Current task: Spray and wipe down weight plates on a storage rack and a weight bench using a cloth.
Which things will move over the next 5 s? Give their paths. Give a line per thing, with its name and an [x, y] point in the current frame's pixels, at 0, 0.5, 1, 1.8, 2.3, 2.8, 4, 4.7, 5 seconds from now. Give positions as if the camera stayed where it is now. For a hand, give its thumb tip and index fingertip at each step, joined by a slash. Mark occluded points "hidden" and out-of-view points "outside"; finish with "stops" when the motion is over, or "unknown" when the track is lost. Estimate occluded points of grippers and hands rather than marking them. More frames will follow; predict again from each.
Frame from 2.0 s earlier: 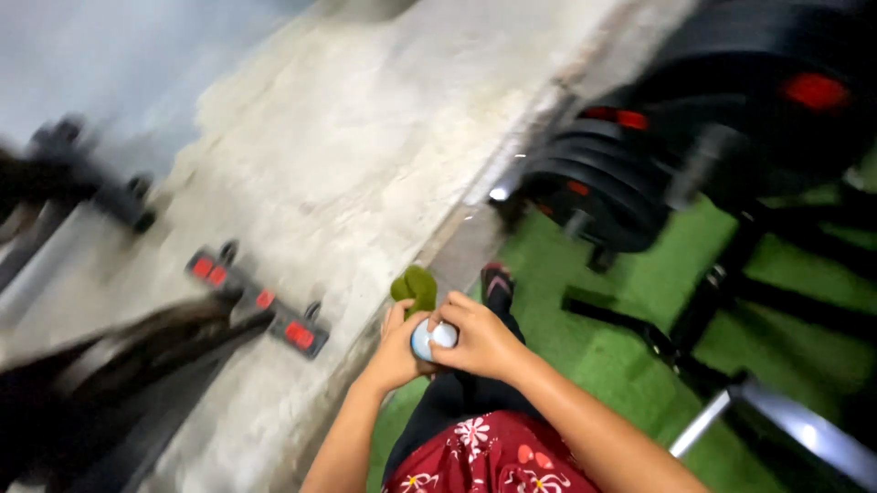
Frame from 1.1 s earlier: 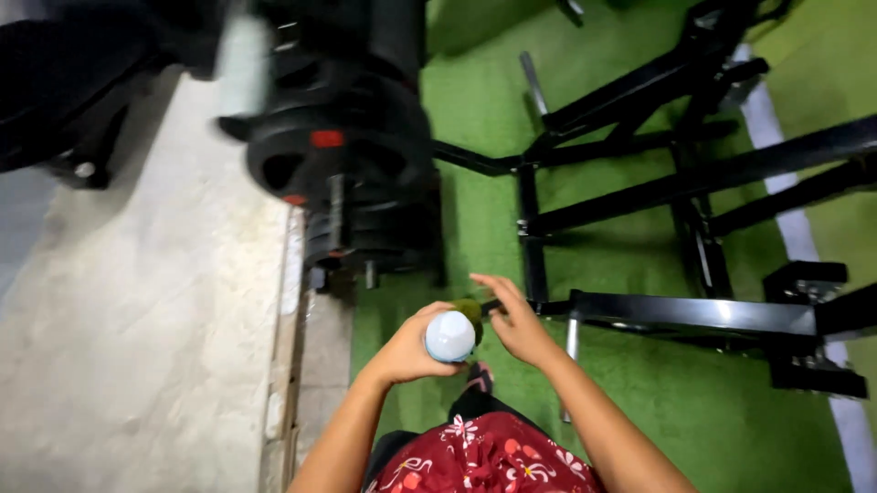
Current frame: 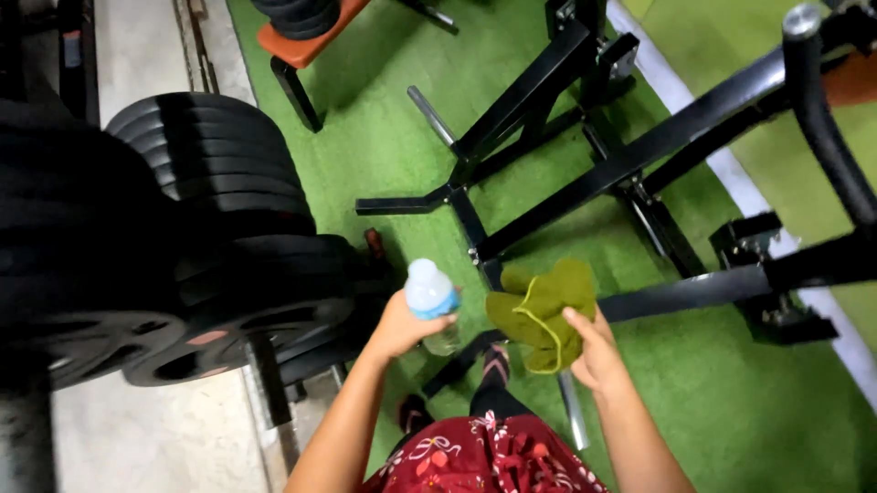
clear plastic bottle with blue label: [433, 301] [458, 183] [473, 118] [453, 43] [384, 0] outside outside outside outside
olive green cloth: [543, 312] [557, 154] [575, 138] [506, 25] outside outside outside outside outside
left hand: [451, 325]/[452, 298] [489, 182]/[469, 167] [506, 112]/[487, 98] [466, 31]/[453, 24] outside outside outside outside outside
right hand: [568, 313]/[564, 288] [571, 162]/[564, 126] [595, 153]/[579, 126] [527, 11]/[507, 18] outside outside outside outside outside

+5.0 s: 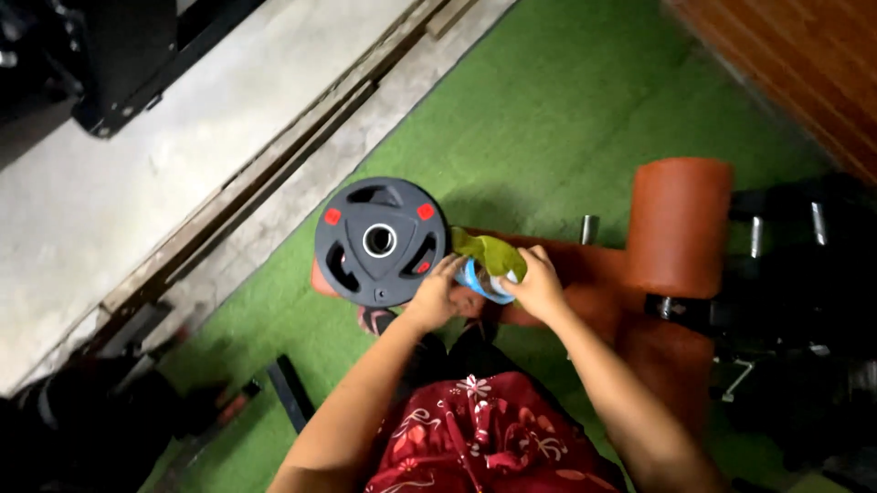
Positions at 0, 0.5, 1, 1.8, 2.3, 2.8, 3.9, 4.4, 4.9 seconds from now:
olive green cloth: [493, 255] [503, 262] [498, 261] [538, 247] [412, 171] [377, 199] [394, 204] [359, 190] [350, 189]
left hand: [477, 308]/[463, 254] [467, 291]/[469, 259] [395, 278]/[396, 263] [386, 282]/[313, 240] [381, 296]/[324, 235] [375, 298]/[314, 241] [406, 282]/[327, 254] [410, 286]/[330, 258] [406, 280]/[318, 271]
right hand: [501, 280]/[513, 252] [500, 280]/[510, 252] [500, 273]/[507, 256] [546, 224]/[549, 223] [402, 225]/[410, 217] [407, 233]/[396, 199] [446, 237]/[422, 205] [338, 223]/[321, 197] [370, 208]/[348, 176]

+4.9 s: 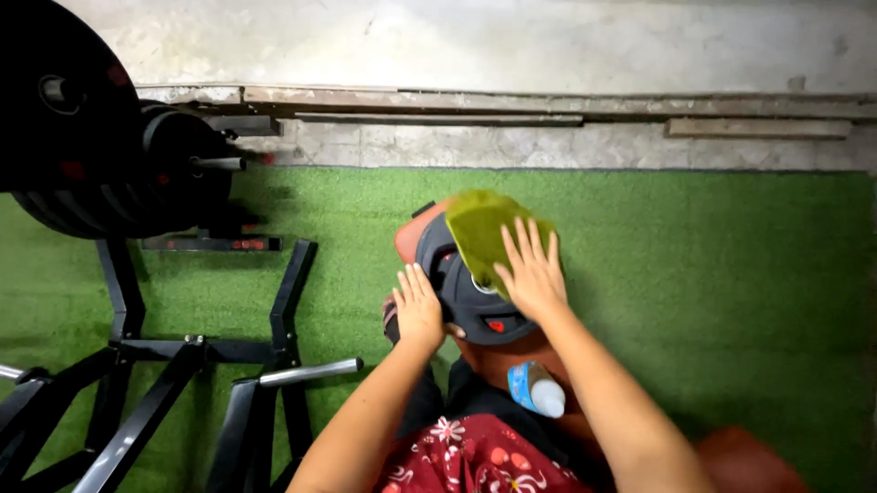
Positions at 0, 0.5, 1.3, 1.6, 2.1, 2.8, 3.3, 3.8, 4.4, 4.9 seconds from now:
olive green cloth: [496, 238] [505, 244] [482, 258] [488, 235] [473, 266] [469, 254] [476, 286] [497, 287] [498, 293] [515, 258]
left hand: [462, 337]/[411, 265] [462, 334]/[411, 263] [455, 333]/[414, 266] [460, 336]/[411, 263] [435, 342]/[404, 279] [410, 321]/[388, 286] [417, 326]/[405, 283] [434, 326]/[417, 282] [440, 337]/[433, 288] [430, 322]/[439, 280]
right hand: [495, 267]/[505, 227] [486, 263]/[488, 225] [461, 322]/[449, 285] [459, 251]/[467, 211] [444, 347]/[434, 305] [433, 316]/[430, 272] [471, 364]/[456, 322] [524, 346]/[504, 310] [456, 383]/[457, 362] [488, 294]/[498, 263]

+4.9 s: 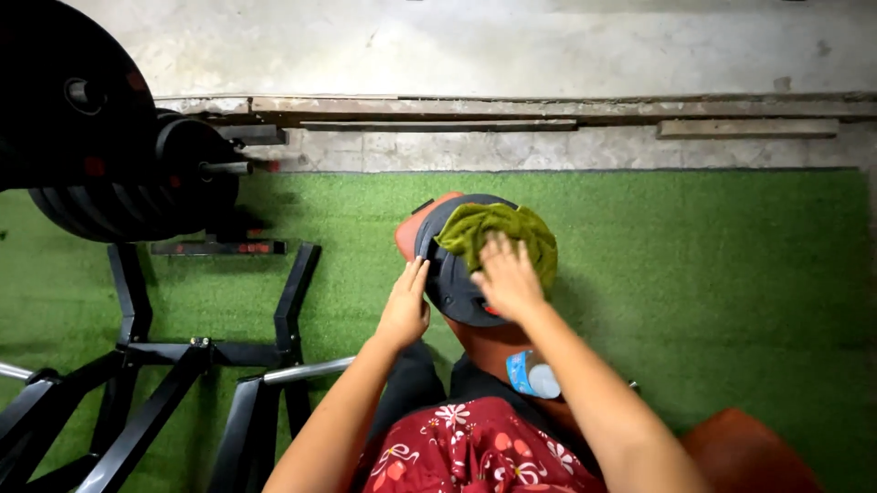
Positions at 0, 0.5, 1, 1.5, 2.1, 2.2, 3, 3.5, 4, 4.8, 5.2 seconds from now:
olive green cloth: [500, 240] [492, 247] [507, 255] [509, 250] [509, 245] [508, 256] [493, 269] [500, 274] [482, 290] [492, 296] [494, 287]
left hand: [419, 304]/[427, 261] [421, 307]/[415, 252] [424, 304]/[429, 274] [420, 307]/[427, 273] [419, 311]/[429, 272] [418, 310]/[429, 272] [409, 309]/[423, 258] [404, 313]/[420, 257] [405, 309]/[419, 255] [431, 316]/[421, 263] [429, 299]/[425, 265]
right hand: [474, 275]/[484, 245] [460, 275]/[470, 243] [491, 316]/[502, 283] [464, 254]/[472, 261] [487, 288]/[490, 257] [479, 302]/[483, 268] [437, 270]/[448, 263] [446, 285]/[453, 280] [453, 257]/[453, 259] [510, 319]/[495, 307] [462, 317]/[466, 317]

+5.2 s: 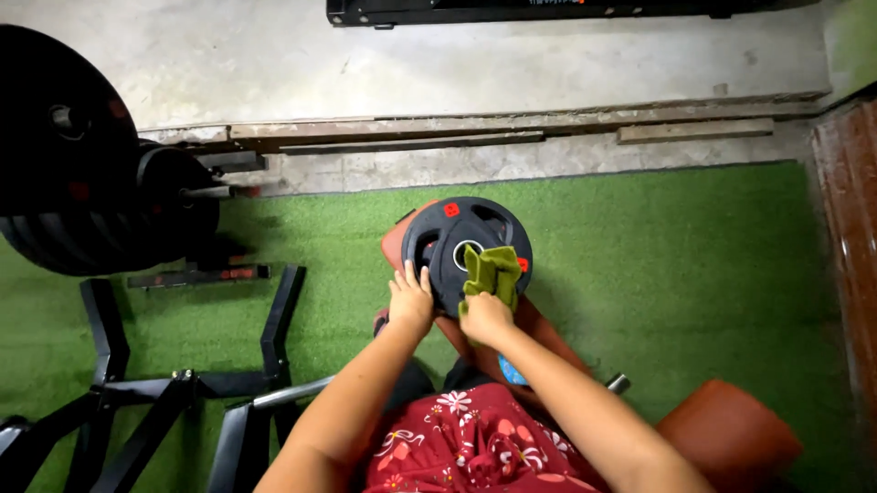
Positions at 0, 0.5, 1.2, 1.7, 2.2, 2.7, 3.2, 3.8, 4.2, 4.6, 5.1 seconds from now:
olive green cloth: [492, 277] [528, 247] [510, 216] [472, 183] [512, 221] [538, 280] [535, 280] [535, 288] [537, 288] [535, 283] [503, 189]
black weight plate with red labels: [467, 255] [467, 255] [467, 255] [467, 255] [467, 255] [468, 259] [466, 271] [468, 271] [466, 275] [470, 263] [480, 246]
left hand: [428, 297]/[422, 265] [443, 312]/[421, 266] [445, 314]/[425, 271] [445, 309]/[424, 266] [442, 306]/[423, 266] [417, 264]/[401, 234] [416, 262]/[407, 232] [421, 271]/[401, 246] [420, 279]/[407, 265] [426, 260]/[418, 247] [443, 240]/[428, 225]
right hand: [464, 310]/[468, 310] [567, 241]/[550, 246] [508, 243]/[508, 222] [471, 208]/[472, 189] [501, 245]/[511, 238] [517, 288]/[547, 262] [501, 307]/[551, 278] [505, 305]/[550, 284] [504, 305]/[553, 288] [527, 284]/[549, 261] [495, 210]/[507, 182]

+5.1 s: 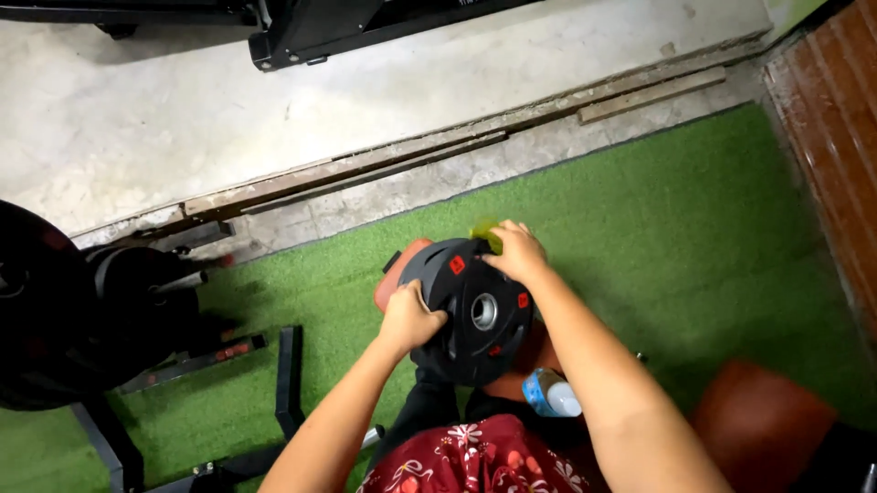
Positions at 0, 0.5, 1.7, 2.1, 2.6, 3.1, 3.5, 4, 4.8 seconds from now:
olive green cloth: [488, 237] [510, 239] [504, 298] [508, 302] [510, 301] [479, 312] [488, 275] [488, 290] [516, 282]
black weight plate with red labels: [480, 311] [486, 304] [450, 305] [456, 307] [457, 309] [456, 298] stops
left hand: [440, 312]/[421, 298] [450, 311]/[444, 274] [404, 343]/[412, 334] [411, 323]/[400, 332] [412, 330]/[404, 343] [423, 341]/[393, 340] [427, 338]/[408, 341] [426, 338]/[410, 340] [433, 341]/[412, 348]
right hand: [485, 260]/[490, 229] [529, 271]/[512, 243] [496, 368]/[480, 351] [502, 373]/[483, 354] [533, 345]/[500, 329] [471, 382]/[451, 337] [473, 316]/[475, 268] [476, 356]/[477, 303] [504, 322]/[510, 280]

